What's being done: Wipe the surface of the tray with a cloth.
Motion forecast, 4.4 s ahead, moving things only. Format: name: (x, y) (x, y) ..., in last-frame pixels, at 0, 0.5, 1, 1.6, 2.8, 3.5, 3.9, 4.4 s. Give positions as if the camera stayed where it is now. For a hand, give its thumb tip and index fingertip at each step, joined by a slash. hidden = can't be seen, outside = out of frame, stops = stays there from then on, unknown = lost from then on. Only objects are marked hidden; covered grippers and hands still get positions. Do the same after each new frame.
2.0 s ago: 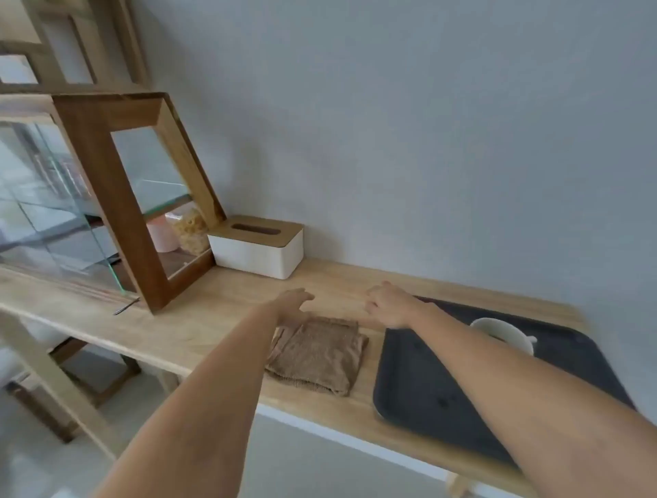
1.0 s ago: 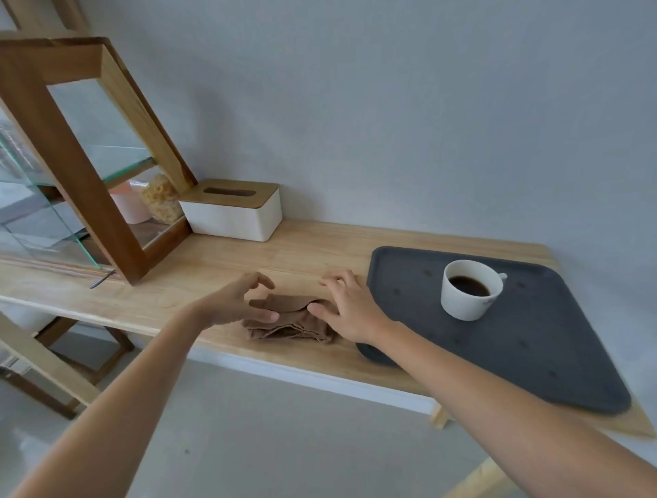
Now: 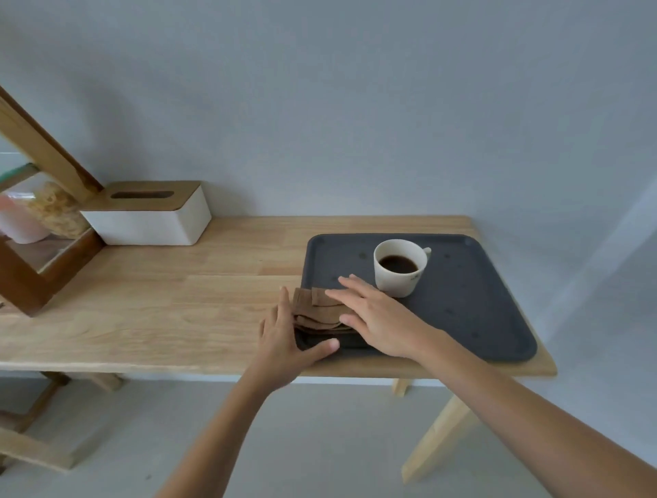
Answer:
brown cloth: (322, 312) (327, 312) (334, 297) (335, 247) (336, 243) (346, 310) (442, 317) (464, 321)
left hand: (337, 341)/(283, 286) (336, 339)/(274, 298) (337, 338)/(271, 295) (334, 336)/(278, 294) (333, 336)/(281, 296) (331, 337)/(280, 297) (331, 336)/(282, 298) (387, 300)/(360, 254)
right hand: (342, 314)/(328, 288) (317, 289)/(307, 287) (311, 308)/(306, 279) (313, 244)/(317, 231) (323, 230)/(330, 225) (331, 313)/(329, 288) (428, 321)/(424, 294) (433, 281)/(441, 244)

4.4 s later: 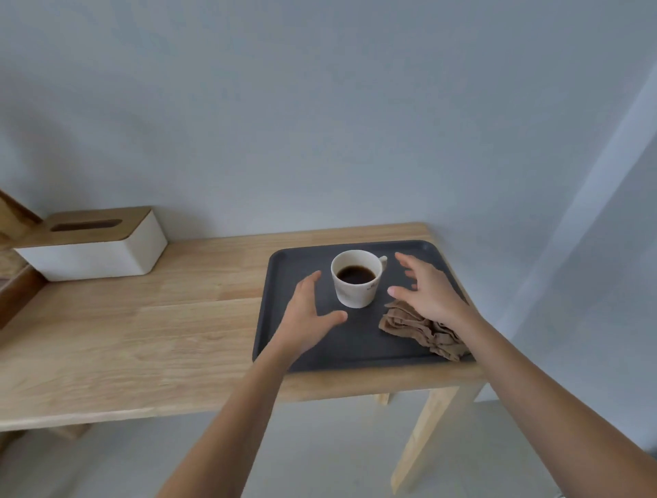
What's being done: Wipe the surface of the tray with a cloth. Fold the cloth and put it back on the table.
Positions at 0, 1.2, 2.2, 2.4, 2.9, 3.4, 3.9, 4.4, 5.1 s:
brown cloth: (421, 330) (421, 330) (347, 271) (385, 252) (387, 316) (400, 258) (398, 328) (425, 330) (321, 279)
white coffee cup: (356, 278) (290, 251) stops
left hand: (346, 313)/(317, 269) (283, 263)/(272, 247) (331, 332)/(278, 294) (330, 329)/(275, 295) (330, 328)/(273, 295) (330, 328)/(274, 294) (330, 327)/(272, 296) (429, 349)/(413, 284) (317, 260)/(316, 274)
right hand: (390, 290)/(396, 253) (303, 262)/(305, 227) (335, 274)/(318, 262) (378, 256)/(363, 242) (384, 326)/(361, 306) (395, 262)/(381, 244) (398, 337)/(384, 299) (456, 322)/(454, 319) (342, 259)/(336, 244)

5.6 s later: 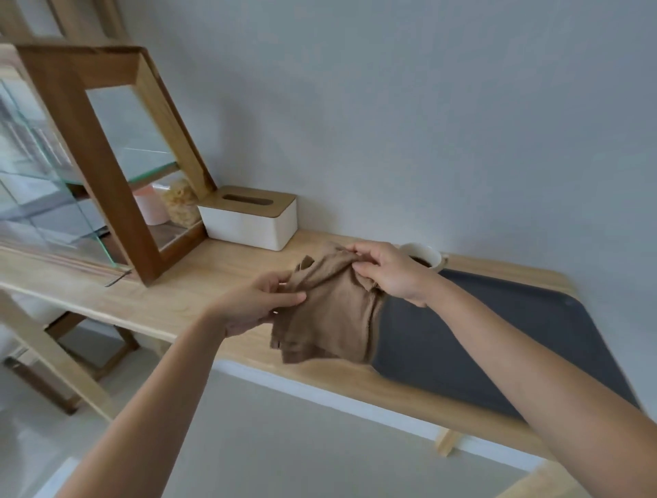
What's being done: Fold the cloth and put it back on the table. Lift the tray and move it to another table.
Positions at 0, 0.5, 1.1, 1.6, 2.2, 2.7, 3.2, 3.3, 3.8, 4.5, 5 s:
brown cloth: (327, 310) (321, 291) (318, 319) (317, 323) (318, 316) (318, 316) (318, 316) (318, 316) (318, 316) hidden hidden
white coffee cup: (422, 261) (422, 261) (422, 261) (422, 261) (416, 267) (450, 289) (470, 302) (470, 302) (502, 313) outside hidden
dark gray tray: (495, 339) (495, 339) (495, 339) (495, 339) (495, 339) (495, 339) (495, 339) (495, 339) (506, 356) outside hidden
left hand: (307, 293)/(320, 282) (308, 256)/(316, 258) (294, 318)/(306, 302) (319, 313)/(321, 277) (425, 286)/(409, 252) (465, 310)/(439, 272) (447, 322)/(420, 268) (405, 301)/(394, 273) (414, 288)/(414, 281) outside unknown
right hand: (354, 264)/(334, 261) (330, 272)/(331, 253) (328, 324)/(330, 303) (367, 317)/(370, 296) (468, 291)/(461, 283) (492, 302)/(472, 301) (566, 341)/(554, 327) (595, 361)/(585, 340) outside/(655, 388) unknown

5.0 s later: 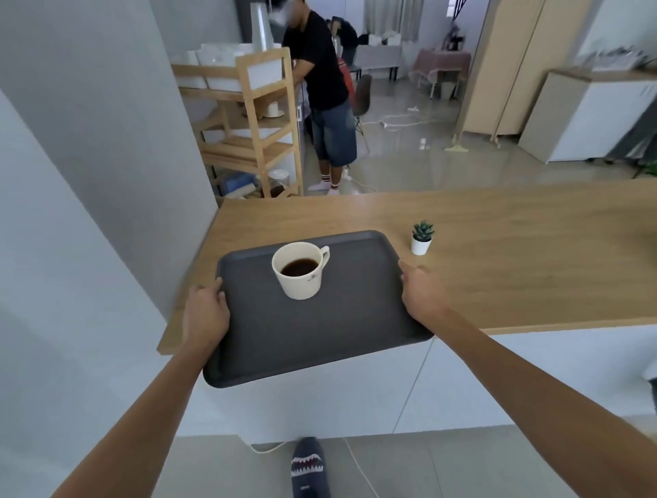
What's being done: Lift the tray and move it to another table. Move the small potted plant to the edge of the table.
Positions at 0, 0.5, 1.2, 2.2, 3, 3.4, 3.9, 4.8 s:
white coffee cup: (299, 271) (321, 240) (327, 241) (333, 236) stops
dark gray tray: (312, 304) (326, 264) stops
small succulent in white pot: (422, 238) (422, 238) (422, 238) (422, 238) (422, 238) (422, 238) (405, 206) (238, 194)
left hand: (218, 293)/(218, 278) (266, 245)/(265, 238) (277, 243)/(276, 236) (312, 244)/(322, 235) (328, 215)/(327, 204) (403, 234)/(410, 236) (392, 203)/(401, 204) (227, 191)/(235, 196)
right hand: (409, 277)/(402, 272) (395, 250)/(394, 240) (393, 248)/(395, 240) (368, 241)/(356, 228) (391, 222)/(383, 211) (445, 243)/(440, 240) (421, 215)/(414, 211) (249, 198)/(245, 195)

